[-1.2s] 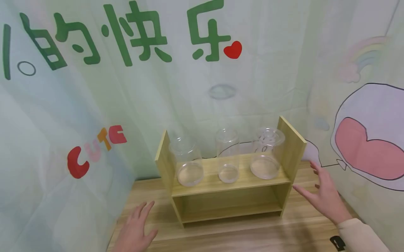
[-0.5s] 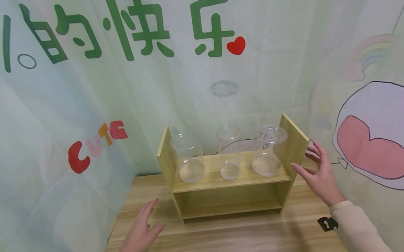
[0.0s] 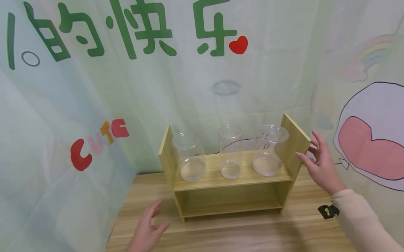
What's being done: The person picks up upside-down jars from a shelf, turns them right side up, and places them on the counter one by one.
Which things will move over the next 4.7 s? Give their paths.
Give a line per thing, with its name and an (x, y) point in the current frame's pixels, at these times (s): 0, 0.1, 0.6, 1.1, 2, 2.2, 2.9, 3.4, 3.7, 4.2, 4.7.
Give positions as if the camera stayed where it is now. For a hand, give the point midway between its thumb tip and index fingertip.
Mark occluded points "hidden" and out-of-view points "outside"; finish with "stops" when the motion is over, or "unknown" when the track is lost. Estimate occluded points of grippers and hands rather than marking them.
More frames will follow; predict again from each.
left hand: (161, 209) (163, 209) (176, 204) (183, 188) (192, 163) (193, 156) (194, 145) (192, 147) (191, 148) (191, 149) (189, 151)

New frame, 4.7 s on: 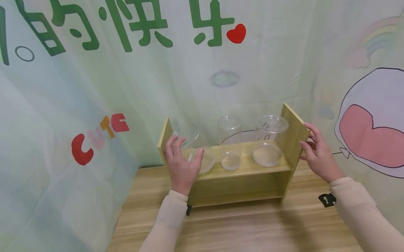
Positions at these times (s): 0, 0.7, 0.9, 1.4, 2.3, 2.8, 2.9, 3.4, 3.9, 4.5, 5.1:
wide clear plastic jar: (193, 148) (197, 156) (200, 161) (204, 173) (213, 194) (214, 199) (216, 200) (221, 204) (226, 210) (229, 214) (233, 215)
left hand: (187, 144) (186, 152) (187, 158) (188, 169) (188, 186) (190, 192) (190, 194) (196, 198) (202, 203) (202, 204) (207, 206)
right hand: (294, 133) (294, 133) (294, 133) (294, 133) (294, 132) (294, 132) (293, 132) (293, 131) (294, 132) (298, 143) (271, 179)

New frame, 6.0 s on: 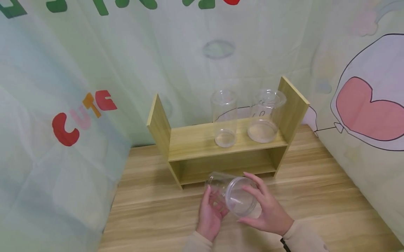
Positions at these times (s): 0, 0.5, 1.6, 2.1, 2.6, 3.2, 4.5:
wide clear plastic jar: (232, 194) (234, 195) (246, 187) (251, 186) (255, 187) (262, 190) (275, 192)
left hand: (205, 187) (207, 188) (211, 189) (202, 184) (192, 176) (173, 160) (146, 128)
right hand: (232, 203) (229, 202) (238, 187) (243, 185) (247, 187) (252, 188) (264, 189)

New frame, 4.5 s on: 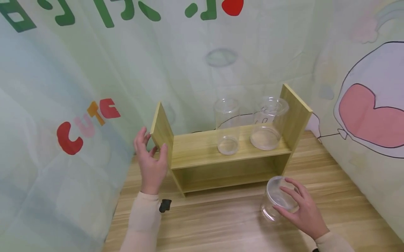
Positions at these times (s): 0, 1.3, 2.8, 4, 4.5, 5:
right hand: (268, 197) (274, 195) (264, 173) (229, 132) (221, 120) (214, 116)

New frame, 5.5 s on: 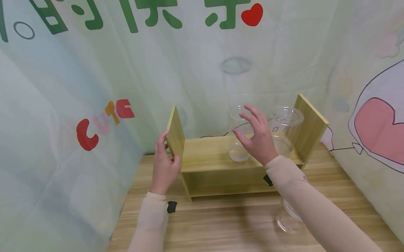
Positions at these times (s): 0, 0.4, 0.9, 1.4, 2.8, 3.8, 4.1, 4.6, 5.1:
narrow clear plastic jar: (240, 133) (242, 134) (243, 136) (245, 143) (244, 175) (238, 188) (237, 191) (237, 193) (234, 194)
left hand: (166, 142) (166, 142) (167, 142) (167, 142) (166, 148) (174, 173) (181, 182) (193, 197) (208, 209)
right hand: (229, 123) (234, 124) (242, 123) (249, 127) (251, 156) (249, 166) (249, 169) (250, 172) (249, 173)

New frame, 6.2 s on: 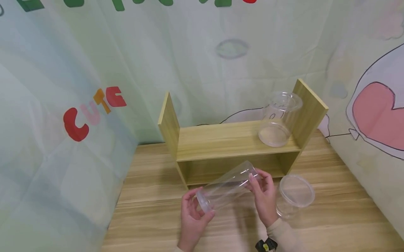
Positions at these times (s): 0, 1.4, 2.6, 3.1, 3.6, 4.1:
narrow clear plastic jar: (227, 187) (222, 191) (202, 195) (194, 193) (189, 194) (187, 195)
left hand: (199, 199) (193, 196) (187, 191) (182, 187) (182, 186) (183, 189)
right hand: (245, 174) (288, 140) (309, 108) stops

